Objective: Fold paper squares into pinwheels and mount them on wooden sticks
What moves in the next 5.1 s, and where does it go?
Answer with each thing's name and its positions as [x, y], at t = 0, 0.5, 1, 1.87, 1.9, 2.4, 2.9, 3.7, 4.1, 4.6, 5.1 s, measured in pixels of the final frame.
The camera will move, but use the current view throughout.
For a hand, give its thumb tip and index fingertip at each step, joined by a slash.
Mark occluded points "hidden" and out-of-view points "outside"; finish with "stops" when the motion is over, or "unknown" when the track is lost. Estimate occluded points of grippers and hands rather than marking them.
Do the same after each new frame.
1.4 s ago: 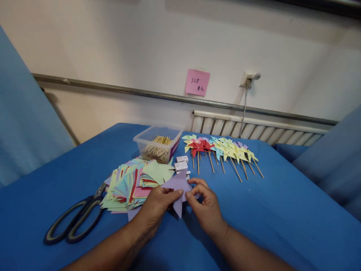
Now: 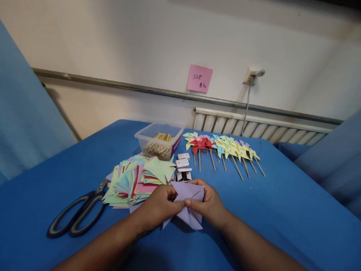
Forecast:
purple paper pinwheel: [187, 200] [194, 189] [191, 189] [179, 181] [180, 181] [183, 185] [185, 187] [185, 187] [187, 195] [186, 204] [191, 190]
left hand: [188, 205]/[191, 204] [189, 190]/[189, 188] [190, 189]/[192, 184] [176, 178]/[179, 174] [176, 179]/[179, 174] [184, 186]/[185, 181] [186, 187]/[186, 184] [186, 188]/[186, 184] [186, 195]/[185, 190] [186, 202]/[185, 189] [191, 192]/[191, 191]
right hand: [186, 205]/[187, 190] [194, 184]/[196, 177] [193, 185]/[195, 178] [191, 196]/[192, 187] [190, 197]/[190, 185] [189, 192]/[191, 197] [188, 192]/[192, 197] [187, 192]/[192, 198] [199, 182]/[198, 176] [186, 202]/[188, 189] [193, 185]/[198, 179]

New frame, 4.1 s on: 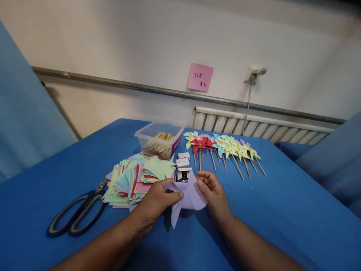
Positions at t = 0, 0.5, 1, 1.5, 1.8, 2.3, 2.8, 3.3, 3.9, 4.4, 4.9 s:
purple paper pinwheel: [187, 195] [186, 204] [191, 190] [189, 190] [183, 184] [182, 185] [185, 188] stops
left hand: [186, 194]/[185, 190] [186, 201]/[185, 188] [191, 192]/[191, 190] [189, 190]/[189, 191] [181, 181]/[184, 178] [182, 183]/[185, 180] [185, 187]/[183, 190] [187, 188]/[186, 190] [188, 189]/[187, 192] stops
right hand: [199, 182]/[198, 175] [186, 202]/[188, 188] [193, 184]/[198, 178] [190, 186]/[196, 179] [201, 182]/[199, 174] [189, 194]/[188, 196] [189, 190]/[192, 194] [190, 190]/[194, 195] stops

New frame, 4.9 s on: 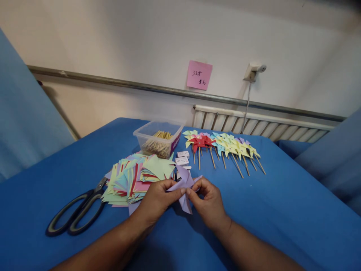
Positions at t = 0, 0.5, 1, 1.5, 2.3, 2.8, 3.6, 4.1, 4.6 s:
purple paper pinwheel: [186, 188] [184, 187] [185, 188] [186, 191] [184, 193] [180, 182] [168, 172] stops
left hand: [186, 189]/[184, 192] [184, 186]/[183, 188] [186, 189]/[184, 191] [187, 192]/[184, 193] [187, 193]/[182, 197] [181, 183]/[178, 187] [170, 173]/[167, 176] [168, 173]/[169, 177] [170, 173]/[169, 178]
right hand: [189, 190]/[193, 195] [188, 189]/[196, 170] [187, 188]/[194, 172] [186, 191]/[192, 174] [185, 193]/[190, 176] [197, 177]/[195, 171] [186, 178]/[180, 176] [179, 177]/[180, 177] [182, 177]/[183, 175]

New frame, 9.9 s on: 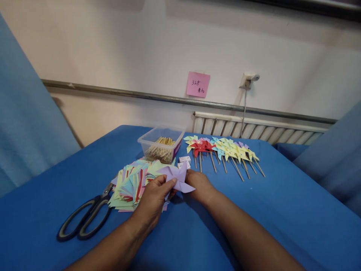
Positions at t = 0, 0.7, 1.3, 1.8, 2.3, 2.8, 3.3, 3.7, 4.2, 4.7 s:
left hand: [177, 178]/[178, 183] [177, 179]/[179, 183] [178, 179]/[179, 182] [177, 179]/[178, 183] [177, 179]/[178, 182] [179, 179]/[177, 185] [181, 181]/[179, 188] stops
right hand: [181, 185]/[179, 180] [178, 185]/[176, 180] [179, 184]/[179, 179] [177, 183]/[178, 177] [186, 175]/[188, 178] [205, 186]/[205, 188] [209, 188]/[207, 187] [209, 188]/[207, 190] [209, 189]/[208, 191] [213, 183]/[210, 185]

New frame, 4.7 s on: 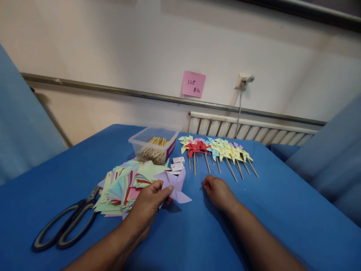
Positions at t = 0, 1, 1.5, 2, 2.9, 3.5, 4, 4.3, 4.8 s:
purple paper pinwheel: [174, 187] [175, 187] [175, 187] [176, 189] [177, 191] [178, 191] stops
left hand: [175, 186]/[172, 193] [175, 186]/[174, 190] [177, 188]/[173, 192] [176, 190]/[174, 194] [181, 194]/[177, 201] [183, 196]/[179, 201] [182, 196]/[180, 201] [181, 197]/[181, 199] [180, 199]/[182, 198]
right hand: [206, 185]/[204, 187] [205, 189]/[205, 190] [208, 190]/[205, 192] [210, 190]/[206, 191] [185, 199]/[181, 201] [188, 197]/[184, 199] [188, 198]/[184, 201] [187, 198]/[184, 202] [185, 199]/[185, 203]

